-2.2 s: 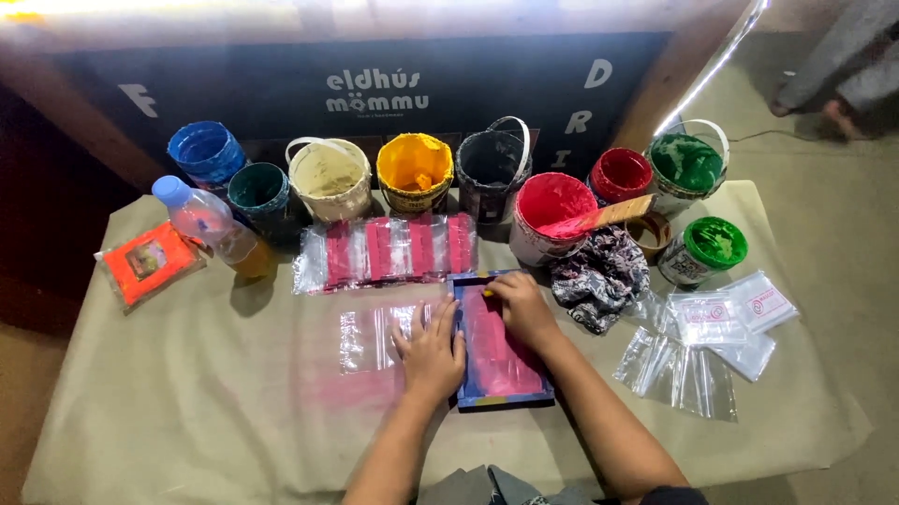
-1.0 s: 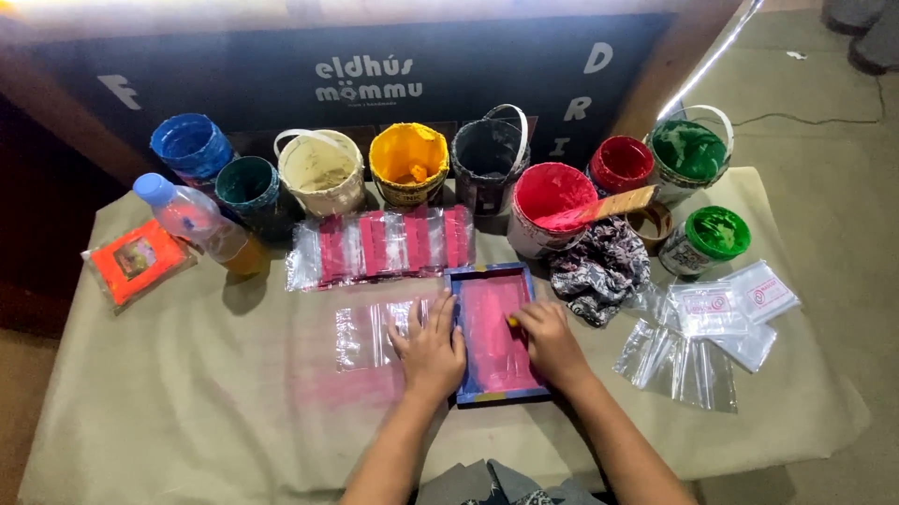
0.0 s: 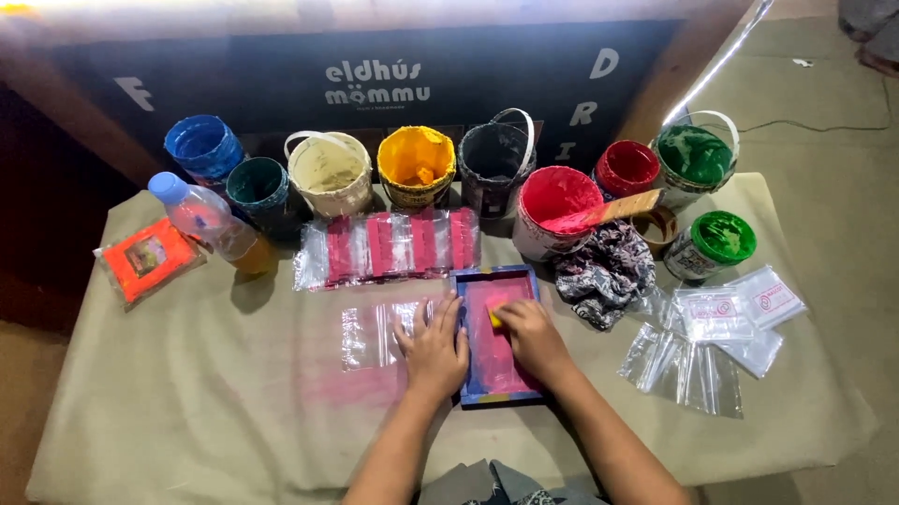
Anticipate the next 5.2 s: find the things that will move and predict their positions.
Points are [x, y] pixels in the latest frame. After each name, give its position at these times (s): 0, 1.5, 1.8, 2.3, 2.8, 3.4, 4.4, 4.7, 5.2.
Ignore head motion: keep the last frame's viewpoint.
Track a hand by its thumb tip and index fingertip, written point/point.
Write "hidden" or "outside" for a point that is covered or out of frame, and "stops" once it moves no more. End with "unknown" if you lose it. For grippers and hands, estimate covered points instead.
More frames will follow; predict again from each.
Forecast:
small yellow squeegee: [496, 317] [515, 342] [497, 283] [505, 372] [480, 295] [499, 326] [513, 311] [508, 282] [516, 367]
right hand: [508, 326]/[494, 311] [531, 348]/[512, 338] [508, 284]/[493, 282] [520, 376]/[498, 369] [489, 296]/[474, 294] [510, 331]/[493, 324] [522, 316]/[508, 312] [520, 283]/[504, 280] [531, 376]/[512, 372]

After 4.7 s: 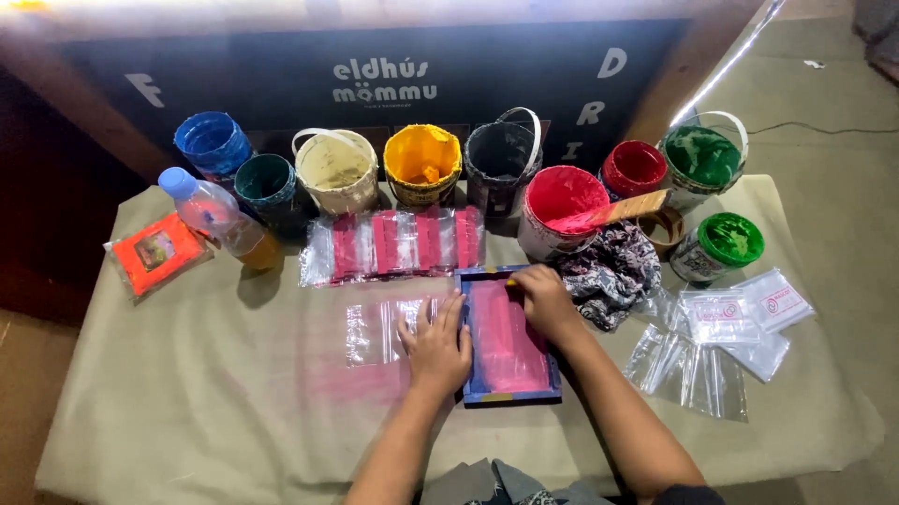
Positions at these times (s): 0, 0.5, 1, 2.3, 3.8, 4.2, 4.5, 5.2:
small yellow squeegee: [513, 282] [520, 367] [520, 293] [493, 364] [516, 285] [514, 365] [513, 299] [509, 367]
right hand: [525, 283]/[509, 280] [535, 377]/[516, 372] [534, 297]/[517, 289] [496, 362]/[493, 351] [526, 286]/[513, 281] [531, 371]/[512, 357] [526, 303]/[510, 295] [524, 368]/[505, 363]

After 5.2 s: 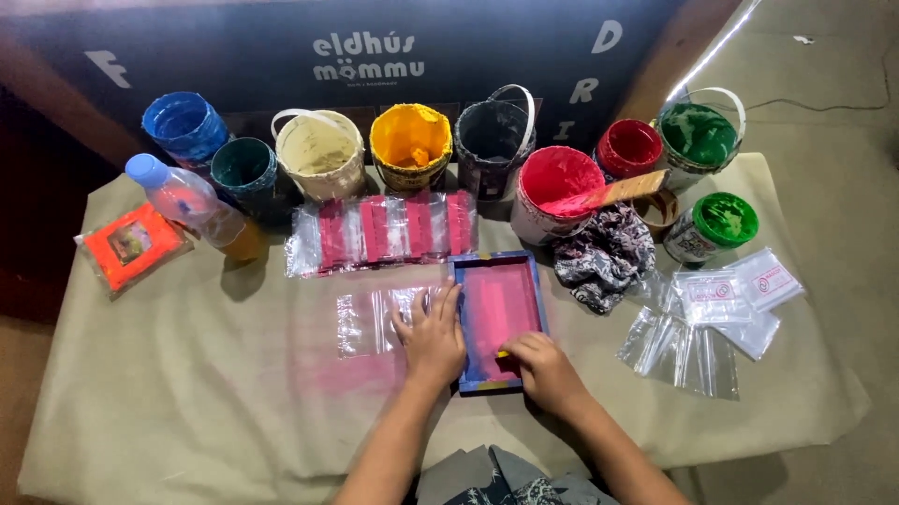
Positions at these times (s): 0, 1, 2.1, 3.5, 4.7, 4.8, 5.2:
small yellow squeegee: [503, 353] [501, 356] [515, 309] [509, 275] [500, 281] [492, 265] [495, 329]
right hand: [518, 355]/[499, 350] [508, 364]/[492, 358] [523, 311]/[513, 309] [510, 277]/[503, 272] [505, 284]/[496, 280] [499, 267]/[488, 263] [509, 330]/[490, 324]

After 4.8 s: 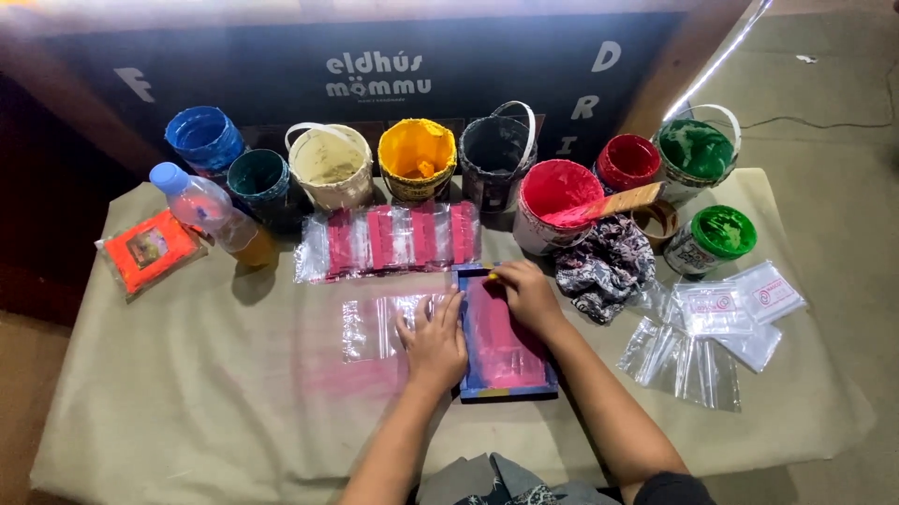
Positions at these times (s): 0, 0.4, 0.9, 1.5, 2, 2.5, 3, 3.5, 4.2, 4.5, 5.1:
small yellow squeegee: [494, 275] [497, 338] [511, 290] [512, 364] [515, 271] [523, 360] [507, 276] [507, 350] [515, 281] [522, 365] [499, 275]
right hand: [501, 277]/[491, 273] [511, 339]/[492, 333] [519, 295]/[508, 291] [527, 366]/[506, 359] [521, 273]/[515, 269] [535, 364]/[518, 356] [511, 280]/[506, 275] [523, 353]/[504, 347] [525, 284]/[513, 279] [534, 368]/[517, 358] [504, 279]/[499, 276]

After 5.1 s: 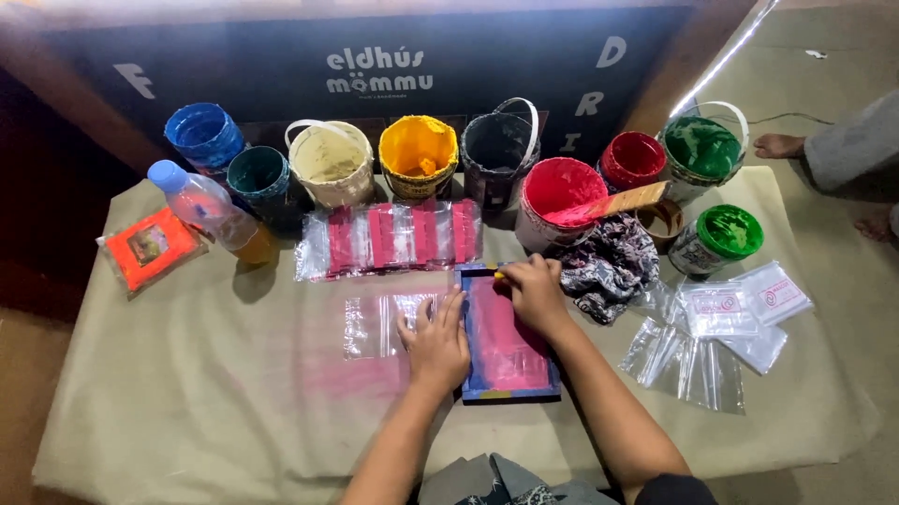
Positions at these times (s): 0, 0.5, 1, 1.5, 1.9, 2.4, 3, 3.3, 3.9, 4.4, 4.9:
small yellow squeegee: [500, 275] [511, 364] [499, 290] [510, 359] [508, 283] [514, 346] [498, 339] [507, 370] [505, 326] [519, 327] [516, 340]
right hand: [504, 279]/[499, 275] [524, 367]/[507, 362] [508, 293]/[498, 289] [510, 364]/[506, 352] [517, 284]/[507, 281] [525, 352]/[511, 346] [511, 340]/[494, 333] [516, 367]/[501, 365] [520, 329]/[503, 323] [528, 329]/[521, 324] [533, 344]/[514, 337]

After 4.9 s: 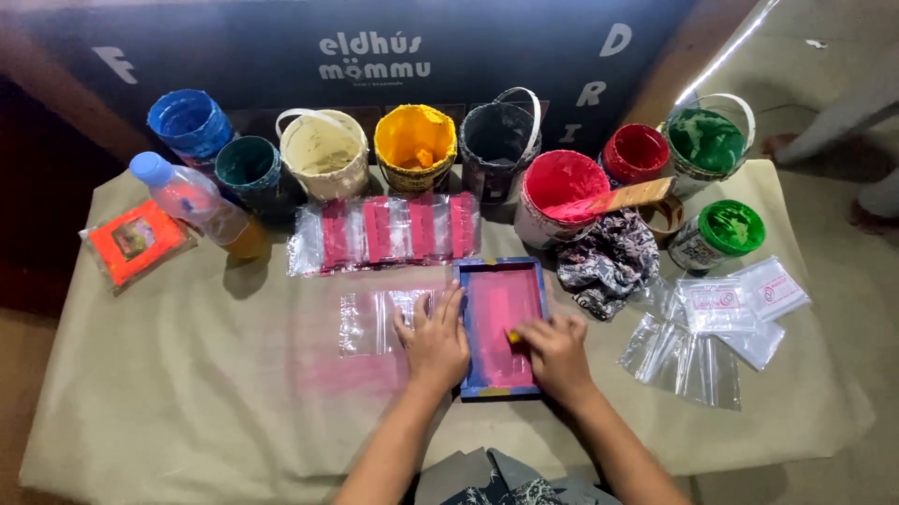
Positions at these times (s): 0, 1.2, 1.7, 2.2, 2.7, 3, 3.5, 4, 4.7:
small yellow squeegee: [514, 337] [531, 386] [516, 341] [517, 383] [530, 393] stops
left hand: [455, 325]/[463, 290] [462, 327]/[462, 288] [456, 324]/[462, 291] [457, 322]/[463, 290] [426, 316]/[407, 286] [412, 313]/[388, 284] [444, 326]/[427, 291] stops
right hand: [531, 341]/[512, 333] [548, 395]/[528, 377] [519, 340]/[514, 333] [526, 394]/[515, 382] [553, 335]/[555, 313] [543, 341]/[552, 315] [546, 339]/[551, 316] stops

